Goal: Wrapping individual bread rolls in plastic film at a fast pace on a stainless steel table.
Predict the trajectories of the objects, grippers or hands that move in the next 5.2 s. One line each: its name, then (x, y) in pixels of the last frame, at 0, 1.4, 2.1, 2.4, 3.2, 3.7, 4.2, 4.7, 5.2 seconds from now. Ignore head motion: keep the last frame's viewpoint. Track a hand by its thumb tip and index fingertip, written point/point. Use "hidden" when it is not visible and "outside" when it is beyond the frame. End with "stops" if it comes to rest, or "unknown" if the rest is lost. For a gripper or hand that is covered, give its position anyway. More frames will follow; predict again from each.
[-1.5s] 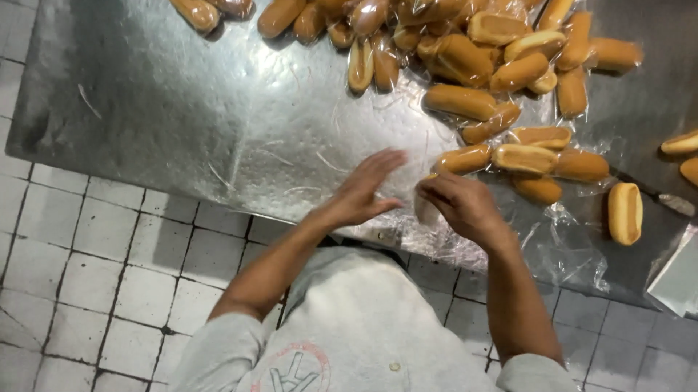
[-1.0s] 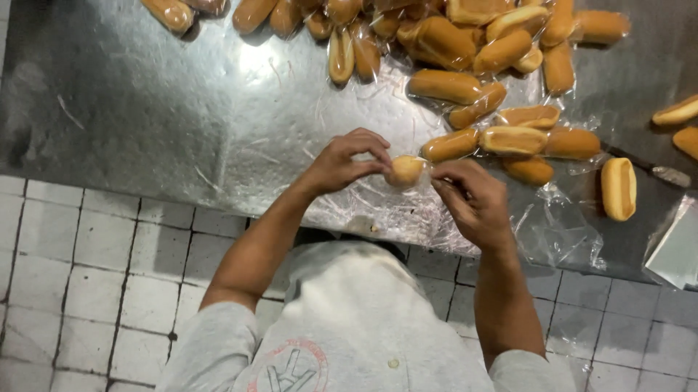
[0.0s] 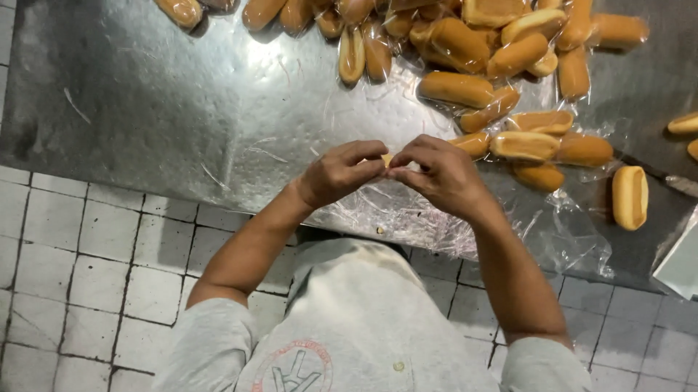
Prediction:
bread roll in clear wrapper: (386, 162) (374, 172) (233, 60) stops
bread roll in clear wrapper: (456, 88) (456, 88) (417, 79) (358, 132) (380, 173) (385, 186) (390, 187) (368, 140) (380, 149)
left hand: (388, 168)/(389, 166) (356, 189)/(354, 168) (334, 151)/(330, 136) (354, 143)/(355, 118) (373, 163)/(373, 155) (389, 197)/(395, 189) (388, 161)/(379, 159) (366, 112)/(363, 116) (357, 151)/(351, 147)
right hand: (392, 172)/(394, 165) (380, 186)/(381, 186) (418, 112)/(436, 108) (391, 132)/(408, 99) (407, 170)/(413, 166) (387, 199)/(392, 194) (476, 185)/(477, 163) (393, 132)/(393, 134) (392, 158)/(397, 160)

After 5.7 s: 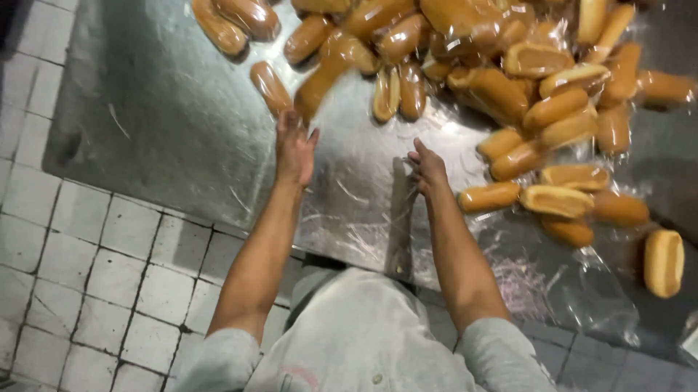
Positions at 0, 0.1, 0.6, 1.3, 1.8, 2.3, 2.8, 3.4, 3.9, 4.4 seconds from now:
bread roll in clear wrapper: (320, 87) (276, 18) hidden hidden hidden hidden hidden hidden hidden hidden
bread roll in clear wrapper: (411, 90) (411, 90) (415, 211) (428, 233) (423, 230) (410, 176) (400, 205) (279, 11) stops
split bread roll in clear wrapper: (385, 94) (385, 94) (385, 94) (385, 94) (385, 94) (385, 94) (385, 94) (385, 96) (390, 185) (461, 231)
left hand: (301, 113)/(297, 110) (298, 120)/(290, 118) (420, 214)/(430, 170) (428, 238)/(431, 234) (434, 210)/(429, 207) (402, 161)/(403, 160) (382, 222)/(382, 203) (322, 142)/(318, 135) (391, 196)/(395, 171) (440, 219)/(439, 211)
right hand: (414, 140)/(415, 147) (414, 121)/(417, 129) (434, 195)/(430, 189) (422, 246)/(432, 244) (459, 266)/(471, 215) (445, 179)/(441, 179) (408, 222)/(407, 225) (382, 115)/(394, 121) (424, 161)/(431, 140) (469, 230)/(480, 228)

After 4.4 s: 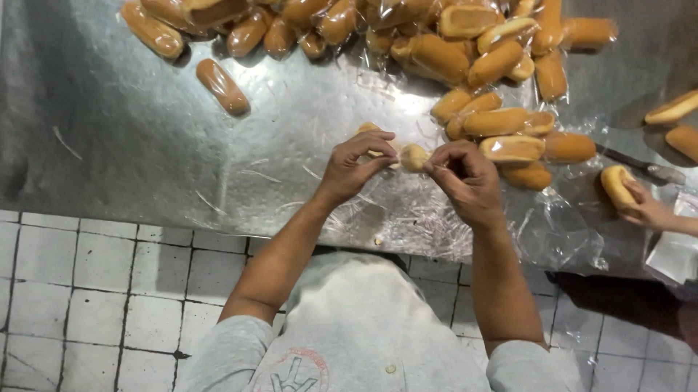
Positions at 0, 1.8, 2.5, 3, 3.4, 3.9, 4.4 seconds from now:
split bread roll in clear wrapper: (413, 159) (378, 179) (338, 169) (159, 30) stops
bread roll in clear wrapper: (373, 136) (373, 136) (373, 136) (381, 135) (392, 132) (400, 184) (392, 173)
left hand: (399, 163)/(397, 155) (380, 135)/(375, 142) (341, 199)/(345, 182) (365, 164)/(361, 135) (388, 138)/(389, 133) (394, 202)/(402, 174) (382, 173)/(388, 168)
right hand: (426, 166)/(436, 161) (411, 163)/(415, 139) (372, 188)/(372, 191) (551, 307)/(530, 286) (468, 273)/(469, 272) (428, 180)/(431, 163) (419, 183)/(426, 181)

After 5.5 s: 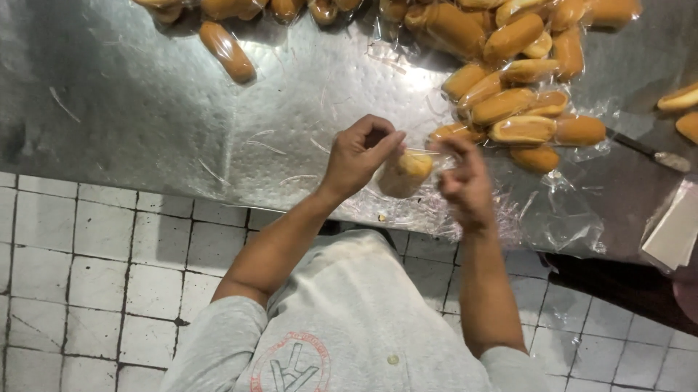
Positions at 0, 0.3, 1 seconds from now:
bread roll in clear wrapper: (405, 172) (392, 140) hidden
bread roll in clear wrapper: (454, 135) (454, 135) (446, 117)
left hand: (399, 134)/(394, 135) (385, 126)/(376, 132) (308, 120)/(301, 116)
right hand: (451, 162)/(453, 144) (411, 140)/(414, 141) (442, 132)/(440, 139)

